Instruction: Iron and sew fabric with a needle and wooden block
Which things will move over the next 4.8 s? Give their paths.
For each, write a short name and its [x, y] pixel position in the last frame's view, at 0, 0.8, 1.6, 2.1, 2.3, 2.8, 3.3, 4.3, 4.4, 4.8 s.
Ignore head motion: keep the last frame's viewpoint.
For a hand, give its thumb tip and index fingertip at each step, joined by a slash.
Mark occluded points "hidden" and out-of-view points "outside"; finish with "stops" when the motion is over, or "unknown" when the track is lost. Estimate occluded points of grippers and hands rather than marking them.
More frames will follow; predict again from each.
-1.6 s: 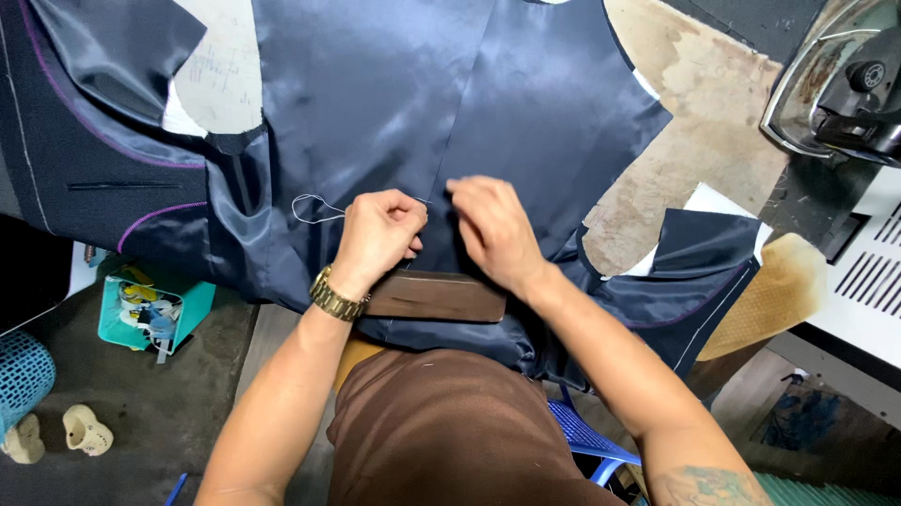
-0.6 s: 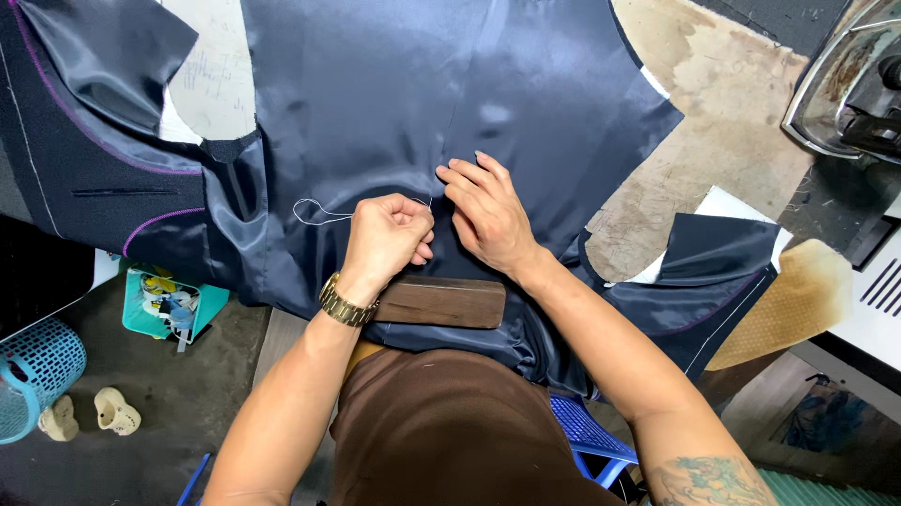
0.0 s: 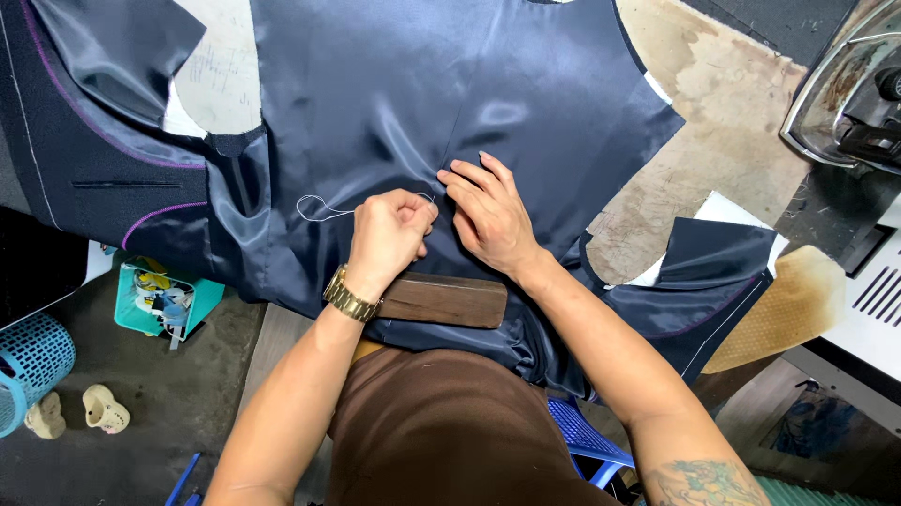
sewing needle with white thread: [434, 201] [434, 196] [433, 191] [386, 117] [200, 127] [80, 128] [447, 174] [454, 169] stops
left hand: [428, 207]/[432, 215] [431, 204]/[430, 213] [432, 203]/[418, 199] [385, 124]/[385, 120] [220, 127]/[203, 115] [118, 153]/[104, 135] [444, 192]/[448, 191] [447, 172]/[455, 175] [445, 169]/[453, 172] [444, 175]/[441, 183]
right hand: [459, 196]/[445, 189] [441, 171]/[454, 145] [443, 168]/[457, 136] [435, 184]/[446, 141] [410, 217]/[443, 145] [423, 207]/[448, 148] [457, 163]/[461, 131] [470, 162]/[461, 139] [470, 163]/[461, 139] [470, 149]/[468, 133]

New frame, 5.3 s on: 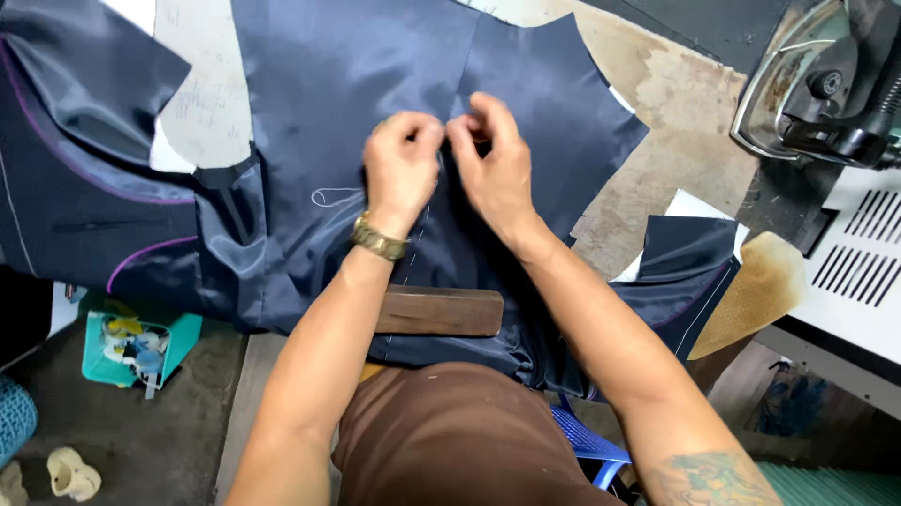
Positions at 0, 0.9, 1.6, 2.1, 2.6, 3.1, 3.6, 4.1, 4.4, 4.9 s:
sewing needle with white thread: [442, 131] [325, 160] [453, 157] [454, 154] [453, 155] [457, 151] [432, 84] [33, 150] [361, 180] [420, 143]
brown rectangular wooden block: [432, 311] [432, 311] [432, 311] [432, 311] [432, 311] [432, 311] [432, 311] [432, 311] [435, 313] [461, 243]
navy jacket with satin lining: [432, 201] [434, 211] [437, 205] [437, 204] [437, 207] [438, 209] [439, 207] [435, 211] [438, 223] [438, 223]
left hand: [430, 130]/[433, 136] [312, 170]/[298, 159] [452, 172]/[453, 175] [453, 167]/[456, 171] [452, 164]/[453, 175] [454, 159]/[455, 169] [424, 87]/[427, 85] [69, 143]/[70, 142] [317, 172]/[320, 172] [408, 155]/[423, 156]
right hand: [450, 137]/[464, 110] [452, 149]/[457, 122] [465, 141]/[461, 122] [471, 144]/[464, 127] [473, 143]/[464, 125] [464, 127]/[474, 101] [465, 117]/[490, 76] [428, 203]/[460, 126] [428, 354]/[426, 311] [473, 273]/[482, 253]

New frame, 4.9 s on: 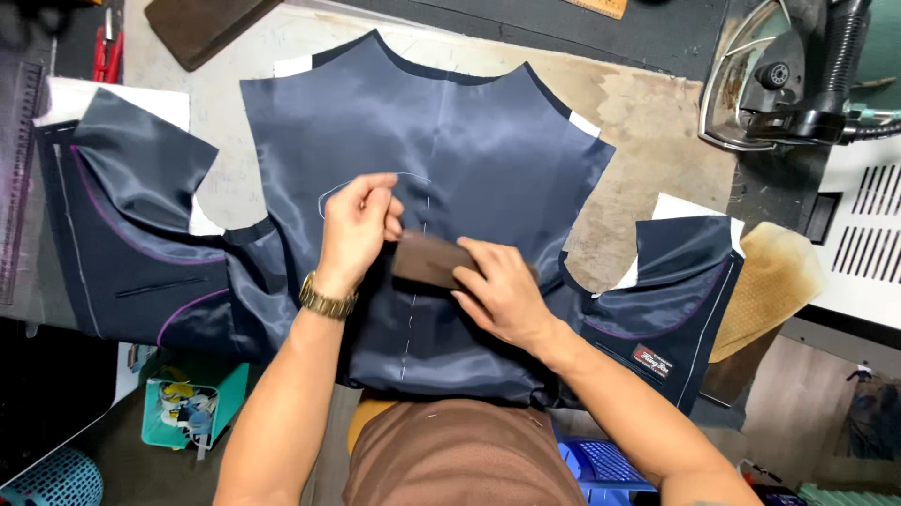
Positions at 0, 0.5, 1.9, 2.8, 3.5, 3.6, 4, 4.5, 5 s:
sewing needle with white thread: [393, 180] [425, 178] [430, 175] [430, 160] [425, 157] [424, 155] [423, 111] [119, 184] [421, 151]
navy jacket with satin lining: [422, 253] [418, 240] [421, 237] [419, 241] [417, 239] [419, 239] [417, 234] [423, 234] [425, 237]
left hand: [383, 191]/[397, 191] [424, 188]/[428, 191] [427, 177]/[431, 188] [429, 169]/[418, 169] [426, 171]/[417, 171] [425, 170]/[417, 167] [412, 113]/[418, 106] [137, 178]/[139, 183] [413, 159]/[416, 158]
right hand: [455, 289]/[461, 269] [448, 168]/[438, 158] [449, 161]/[438, 151] [428, 143]/[440, 114] [426, 143]/[440, 111] [429, 143]/[443, 110] [432, 110]/[446, 84] [410, 189]/[432, 118] [442, 129]/[442, 110]

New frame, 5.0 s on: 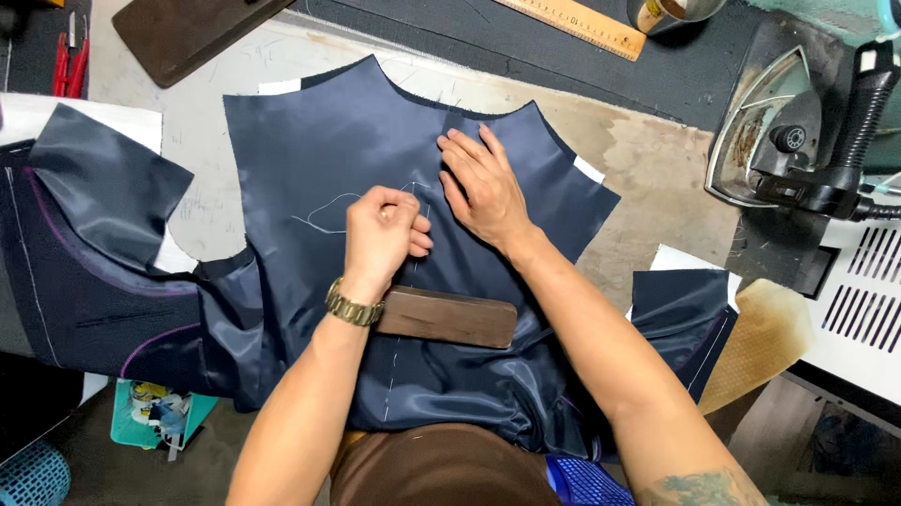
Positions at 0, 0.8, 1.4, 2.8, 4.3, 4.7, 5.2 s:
sewing needle with white thread: [414, 193] [443, 189] [435, 183] [431, 162] [431, 191] stops
left hand: [405, 201]/[408, 199] [435, 192]/[440, 195] [432, 193]/[439, 195] [434, 186]/[423, 189] [428, 197]/[424, 205] [428, 200]/[422, 205] [426, 203]/[424, 213]
right hand: [438, 169]/[439, 149] [444, 166]/[441, 150] [456, 167]/[441, 155] [462, 135]/[457, 117] [451, 146]/[453, 132] [446, 158]/[450, 140] [445, 157]/[449, 139]

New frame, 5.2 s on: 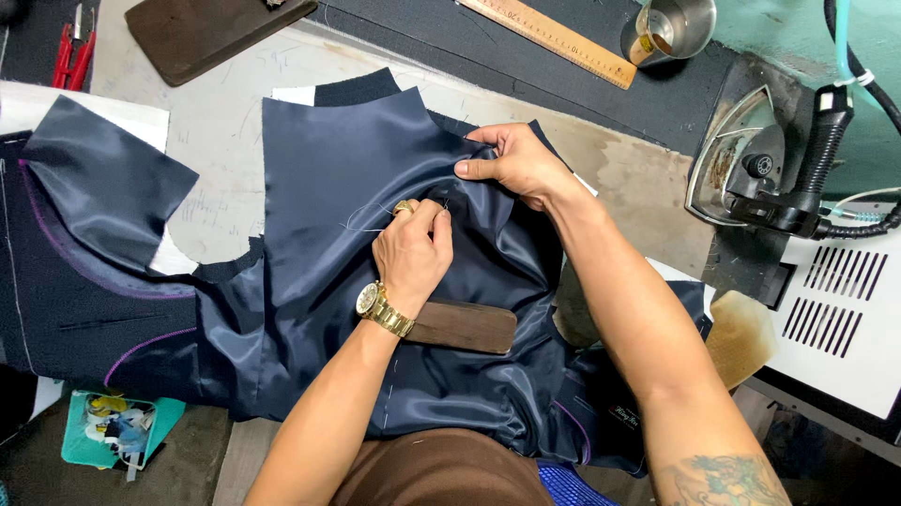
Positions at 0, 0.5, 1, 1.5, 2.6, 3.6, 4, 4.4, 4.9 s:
sewing needle with white thread: [446, 204] [457, 181] [266, 146] [146, 184] [466, 169] [456, 153] [377, 120] [152, 169] [414, 169]
left hand: [442, 211]/[439, 221] [454, 183]/[453, 180] [267, 145]/[278, 148] [143, 184]/[155, 182] [464, 185]/[465, 192] [455, 160]/[453, 152] [390, 127]/[390, 127] [158, 164]/[174, 168] [395, 173]/[384, 159]
right hand: [459, 168]/[462, 152] [456, 173]/[458, 160] [454, 144]/[458, 129] [452, 142]/[461, 127] [468, 149]/[472, 122] [468, 152]/[462, 131] [468, 141]/[462, 126] [470, 134]/[469, 121] [475, 145]/[474, 122]

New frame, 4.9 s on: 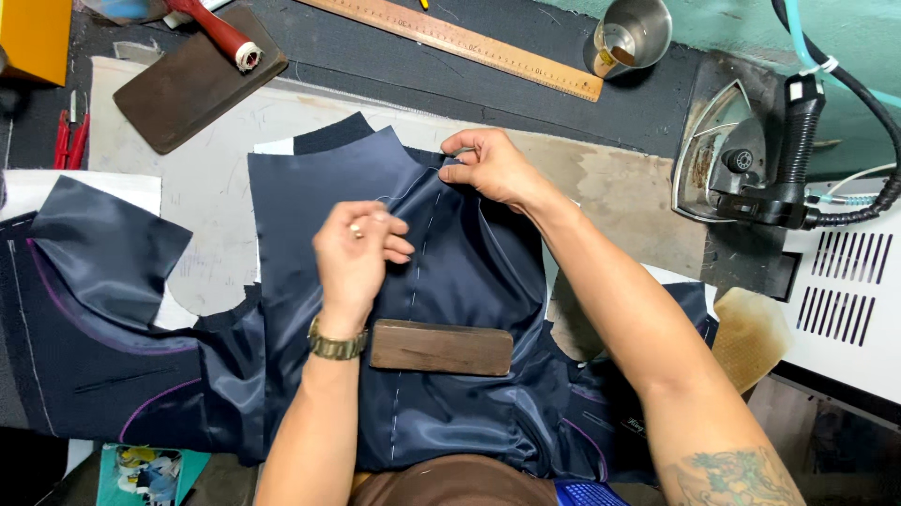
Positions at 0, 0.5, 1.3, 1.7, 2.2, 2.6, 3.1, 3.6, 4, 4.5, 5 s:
sewing needle with white thread: [384, 208] [438, 190] [434, 181] [226, 197] [324, 196] [195, 221] [437, 199] [435, 190] [435, 198] [290, 171] [159, 213]
left hand: [367, 214]/[355, 202] [436, 204]/[443, 207] [425, 183]/[417, 175] [241, 190]/[242, 192] [298, 203]/[290, 201] [208, 224]/[199, 221] [433, 209]/[439, 207] [433, 201]/[442, 203] [431, 208]/[437, 214] [298, 171]/[303, 171] [173, 223]/[192, 220]
right hand: [448, 174]/[446, 152] [444, 172]/[443, 147] [436, 187]/[435, 165] [445, 169]/[445, 152] [445, 175]/[443, 152] [450, 168]/[448, 151] [448, 173]/[445, 149] [445, 175]/[443, 152] [449, 182]/[443, 164] [446, 175]/[442, 156] [443, 171]/[445, 155]

